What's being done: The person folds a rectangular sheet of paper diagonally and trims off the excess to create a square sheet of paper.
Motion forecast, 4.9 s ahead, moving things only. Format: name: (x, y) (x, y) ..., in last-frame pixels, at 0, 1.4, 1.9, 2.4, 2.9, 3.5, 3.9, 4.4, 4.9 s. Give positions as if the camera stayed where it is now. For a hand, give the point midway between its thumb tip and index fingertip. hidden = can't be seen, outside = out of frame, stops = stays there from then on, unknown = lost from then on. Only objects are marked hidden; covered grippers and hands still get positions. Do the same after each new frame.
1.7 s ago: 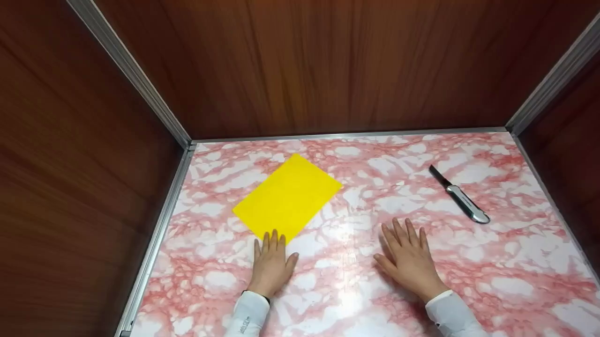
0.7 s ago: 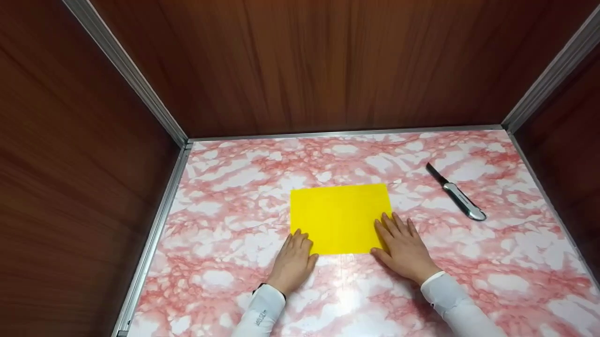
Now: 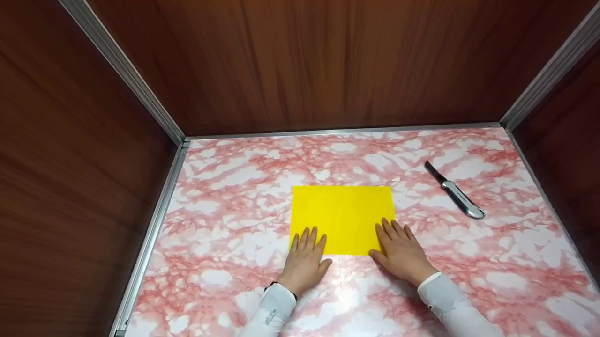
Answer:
left hand: (333, 244) (352, 249) (353, 251) unknown
right hand: (378, 236) (379, 251) (376, 251) unknown

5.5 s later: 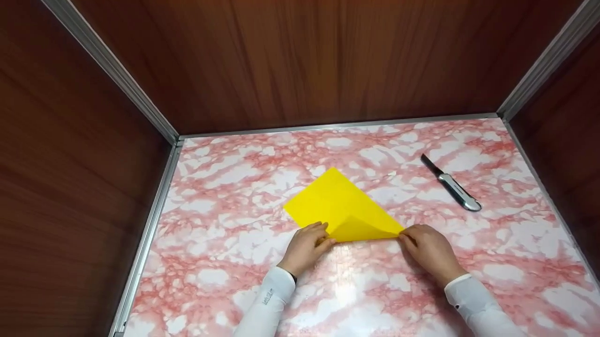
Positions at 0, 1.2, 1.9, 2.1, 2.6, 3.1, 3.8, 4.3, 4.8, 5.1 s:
left hand: (337, 238) (337, 225) (350, 227) (356, 228) stops

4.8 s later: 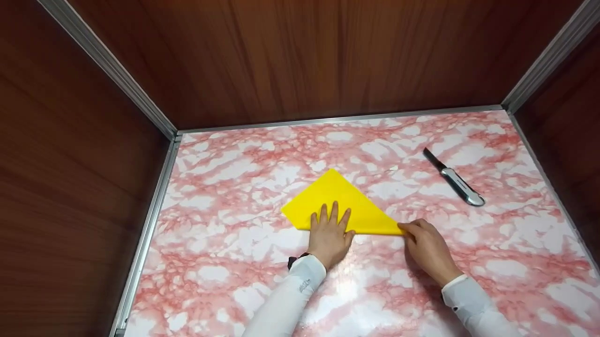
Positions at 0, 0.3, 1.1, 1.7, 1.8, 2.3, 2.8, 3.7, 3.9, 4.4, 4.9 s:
right hand: (405, 227) (407, 226) (409, 228) (409, 230) (410, 230) (410, 231) (410, 231) (409, 231) (408, 227) (379, 229) (365, 234)

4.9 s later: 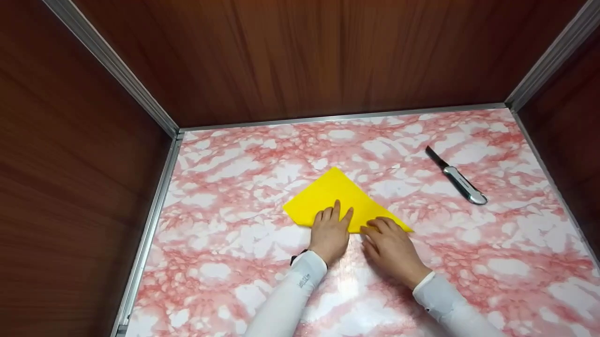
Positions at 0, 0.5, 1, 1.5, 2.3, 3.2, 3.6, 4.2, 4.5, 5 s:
left hand: (355, 214) (355, 216) (355, 217) (353, 236) (352, 238) unknown
right hand: (367, 232) (353, 236) (356, 236) (357, 236) (357, 237) (358, 237) (360, 237) (380, 239) (392, 241) (415, 243)

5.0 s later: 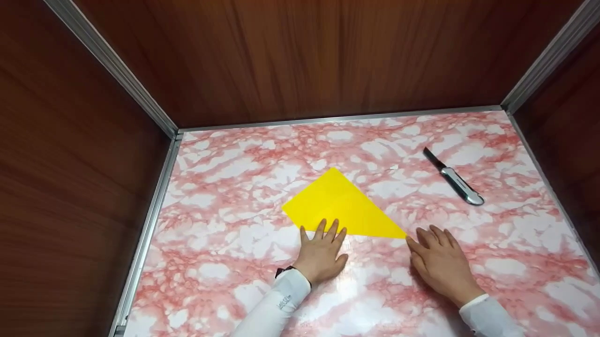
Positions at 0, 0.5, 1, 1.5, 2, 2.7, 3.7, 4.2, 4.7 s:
right hand: (413, 243) (416, 243) (416, 244) (416, 244) (415, 244) (410, 236) (388, 219) (382, 203) (383, 199)

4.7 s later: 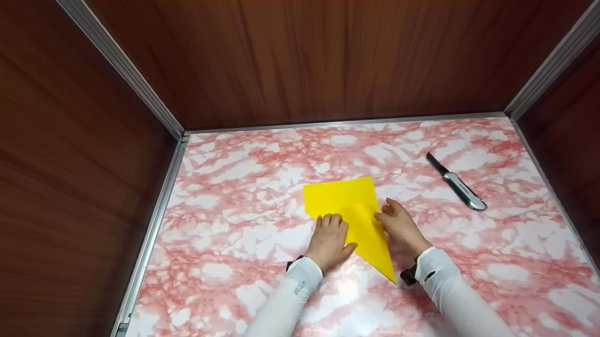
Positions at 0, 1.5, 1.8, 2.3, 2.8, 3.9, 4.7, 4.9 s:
yellow sheet of paper: (352, 213) (361, 207) (365, 208) (361, 208) (365, 211) (366, 208) (374, 229) (375, 229)
left hand: (355, 232) (334, 204) (337, 205) (329, 206) (328, 213) stops
right hand: (385, 203) (390, 195) (387, 194) (396, 198) (400, 199) (404, 197) stops

